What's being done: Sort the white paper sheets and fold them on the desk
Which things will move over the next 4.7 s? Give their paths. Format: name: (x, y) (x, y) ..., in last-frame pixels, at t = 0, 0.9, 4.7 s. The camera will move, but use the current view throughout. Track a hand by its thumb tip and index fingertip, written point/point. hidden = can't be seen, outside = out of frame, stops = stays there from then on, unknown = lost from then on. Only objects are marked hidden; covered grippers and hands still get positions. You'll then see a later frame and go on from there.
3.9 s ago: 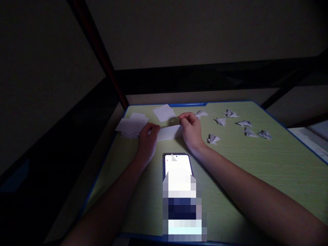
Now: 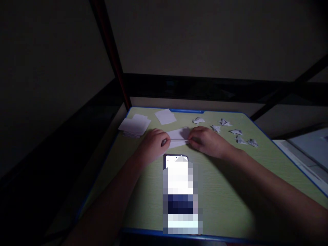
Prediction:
white paper sheet: (178, 135) (214, 117) (209, 122)
white paper sheet: (178, 143) (176, 137) (176, 130)
right hand: (190, 141)/(189, 142) (221, 119)/(225, 124) (220, 121)/(222, 124)

